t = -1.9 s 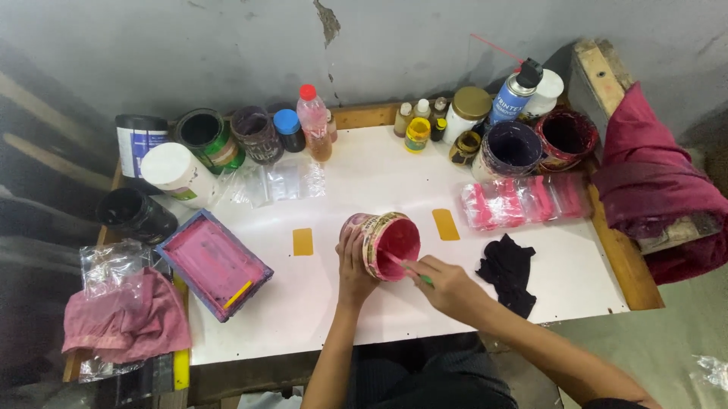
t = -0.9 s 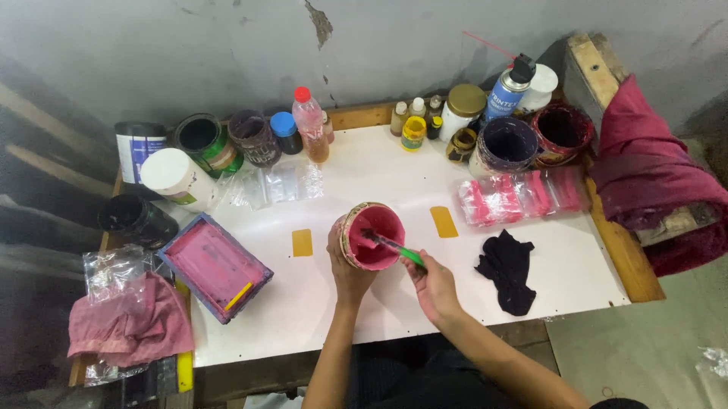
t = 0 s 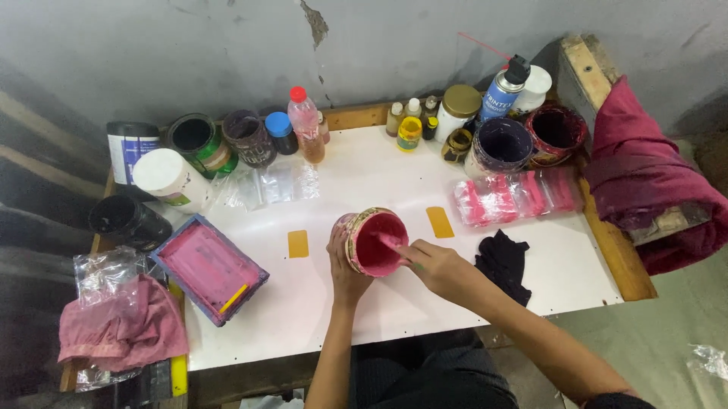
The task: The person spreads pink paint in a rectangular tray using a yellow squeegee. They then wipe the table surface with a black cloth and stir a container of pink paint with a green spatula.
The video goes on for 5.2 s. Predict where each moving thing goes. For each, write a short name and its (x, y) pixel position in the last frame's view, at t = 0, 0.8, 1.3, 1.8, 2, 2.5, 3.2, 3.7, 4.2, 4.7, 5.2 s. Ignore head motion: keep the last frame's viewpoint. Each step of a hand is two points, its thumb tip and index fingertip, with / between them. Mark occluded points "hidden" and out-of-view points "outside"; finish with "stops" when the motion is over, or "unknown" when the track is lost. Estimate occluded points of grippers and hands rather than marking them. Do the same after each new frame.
pink paint container: (373, 241) (369, 237) (384, 242) (381, 243) (379, 249) (375, 246) (382, 260) (382, 261) (379, 251) (377, 238) (377, 257)
green-handled spatula: (396, 247) (389, 242) (398, 209) (396, 213) (371, 218) (380, 253) (369, 252) (370, 255) (378, 240) (381, 202) (359, 249)
left hand: (380, 249)/(347, 231) (392, 254)/(345, 226) (401, 267)/(361, 231) (398, 270)/(357, 229) (399, 271)/(357, 229) (392, 273)/(358, 233) (400, 279)/(374, 245) (399, 279)/(373, 243) (397, 275)/(356, 231) (396, 259)/(352, 227) (396, 275)/(361, 236)
right hand: (400, 263)/(394, 254) (401, 267)/(396, 263) (392, 204)/(399, 207) (385, 206)/(394, 210) (363, 215)/(368, 216) (388, 255)/(388, 250) (368, 256)/(379, 254) (366, 257)/(363, 260) (375, 246)/(369, 250) (369, 195)/(380, 201) (358, 251)/(356, 255)

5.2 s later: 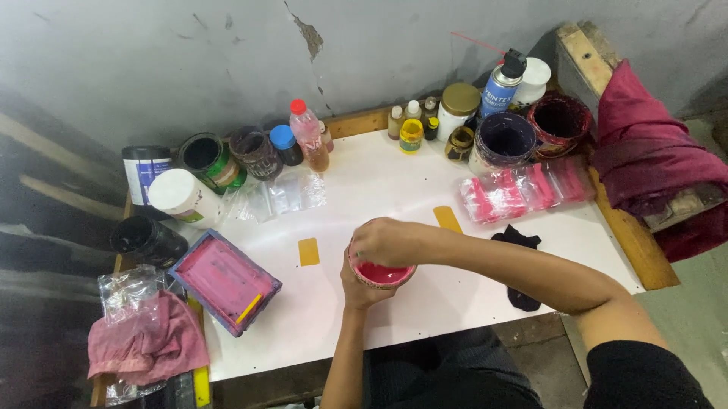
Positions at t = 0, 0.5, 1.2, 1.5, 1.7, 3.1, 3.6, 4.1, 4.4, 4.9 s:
pink paint container: (381, 262) (376, 246) (377, 245) (380, 245) (381, 247) (383, 246) (379, 247) stops
green-handled spatula: (361, 256) (381, 238) (390, 240) (409, 240) (414, 242) (430, 235) (420, 265) (421, 263) (422, 241) (409, 268)
left hand: (402, 279)/(363, 243) (397, 260)/(347, 234) (391, 252)/(354, 238) (384, 255)/(360, 240) (386, 256)/(364, 240) (391, 258)/(371, 241) (384, 254)/(360, 238) (387, 253)/(366, 238) (385, 254)/(362, 239) (386, 255)/(359, 239)
right hand: (360, 258)/(359, 262) (395, 254)/(390, 249) (402, 259)/(394, 248) (432, 242)/(432, 242) (438, 245)/(435, 242) (451, 244)/(444, 234) (436, 263)/(441, 272) (442, 271)/(437, 267) (444, 254)/(436, 247) (421, 277)/(425, 277)

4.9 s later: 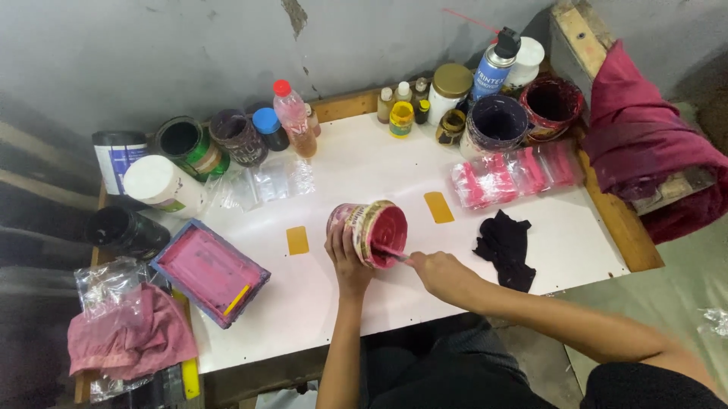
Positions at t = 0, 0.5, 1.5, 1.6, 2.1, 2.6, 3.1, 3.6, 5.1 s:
green-handled spatula: (402, 257) (385, 254) (394, 241) (395, 240) (385, 243) (387, 242) (391, 234) (390, 233) (381, 232)
left hand: (378, 244)/(351, 228) (372, 237)/(332, 230) (374, 240)/(339, 231) (374, 239)/(337, 230) (378, 237)/(325, 229) (378, 238)/(327, 229) (378, 240)/(329, 229) (376, 240)/(336, 228) (384, 246)/(330, 225)
right hand: (413, 265)/(418, 265) (410, 268)/(406, 260) (420, 251)/(409, 240) (420, 250)/(411, 240) (413, 250)/(405, 242) (408, 249)/(410, 248) (415, 245)/(412, 239) (412, 243)/(409, 236) (395, 245)/(391, 241)

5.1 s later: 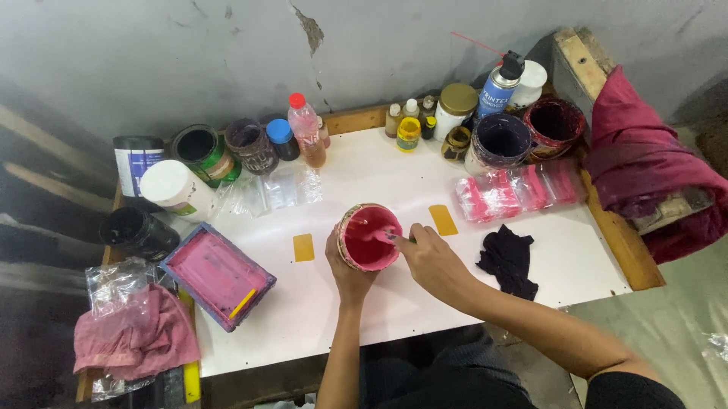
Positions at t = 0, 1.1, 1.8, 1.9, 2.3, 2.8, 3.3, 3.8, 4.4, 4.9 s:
green-handled spatula: (390, 236) (398, 240) (391, 257) (392, 256) (396, 251) (404, 255) (401, 239) (400, 238) (382, 254) (378, 253)
left hand: (392, 252)/(340, 229) (390, 255)/(349, 234) (389, 252)/(352, 235) (394, 254)/(351, 235) (396, 256)/(355, 232) (392, 252)/(350, 234) (388, 254)/(359, 234) (388, 253)/(358, 235) (392, 248)/(344, 232) (389, 250)/(340, 232)
right hand: (403, 249)/(399, 246) (406, 252)/(403, 248) (407, 263)/(408, 268) (402, 261)/(408, 267) (411, 250)/(412, 270) (412, 255)/(412, 257) (413, 253)/(412, 251) (416, 253)/(413, 255) (401, 268)/(398, 271) (398, 261)/(396, 265)

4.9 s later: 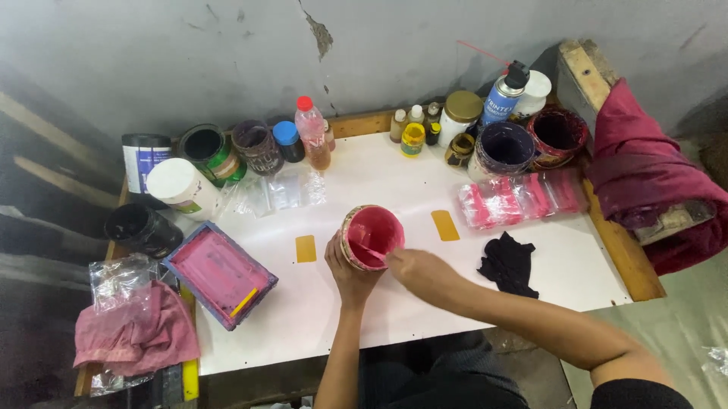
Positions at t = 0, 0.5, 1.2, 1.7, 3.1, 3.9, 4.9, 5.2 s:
pink paint container: (371, 237) (375, 238) (379, 240) (376, 244) (384, 251) (370, 243) (377, 244) (378, 243)
green-handled spatula: (380, 256) (382, 240) (391, 246) (393, 242) (386, 222) (387, 234) (396, 244) (412, 257)
left hand: (392, 253)/(344, 234) (396, 258)/(349, 234) (393, 250)/(354, 232) (401, 257)/(354, 230) (401, 277)/(361, 235) (390, 258)/(338, 231) (386, 249)/(355, 234) (393, 250)/(355, 232)
right hand: (400, 264)/(398, 268) (399, 251)/(394, 251) (404, 266)/(396, 258) (409, 263)/(406, 261) (377, 215)/(382, 218) (383, 243)/(380, 237) (410, 258)/(405, 255) (407, 261)/(404, 257)

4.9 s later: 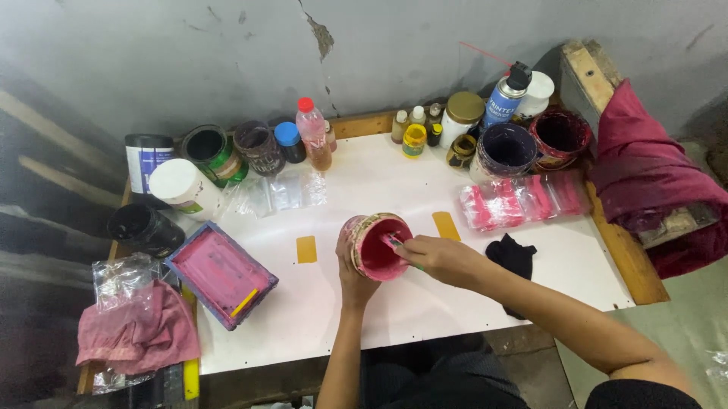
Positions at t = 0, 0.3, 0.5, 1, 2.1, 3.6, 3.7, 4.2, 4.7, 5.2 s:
pink paint container: (378, 245) (378, 244) (377, 245) (374, 242) (376, 245) (369, 150) stops
green-handled spatula: (397, 245) (413, 259) (415, 253) (415, 248) (406, 254) (397, 137) stops
black cloth: (511, 260) (511, 260) (511, 260) (511, 260) (511, 260) (407, 239) (394, 226) (332, 235) (403, 229) (395, 184)
left hand: (387, 251)/(355, 235) (393, 251)/(356, 234) (391, 250)/(356, 235) (386, 247)/(352, 232) (384, 248)/(355, 233) (373, 212)/(358, 200) (361, 228)/(352, 219) (336, 246)/(346, 251) (342, 240)/(346, 237) (343, 239)/(348, 237)
right hand: (409, 260)/(405, 257) (407, 263)/(404, 259) (411, 252)/(407, 253) (427, 242)/(417, 248) (398, 249)/(399, 246) (399, 268)/(400, 233) (384, 251)/(390, 217) (345, 258)/(336, 247) (395, 237)/(412, 237) (382, 189)/(390, 173)

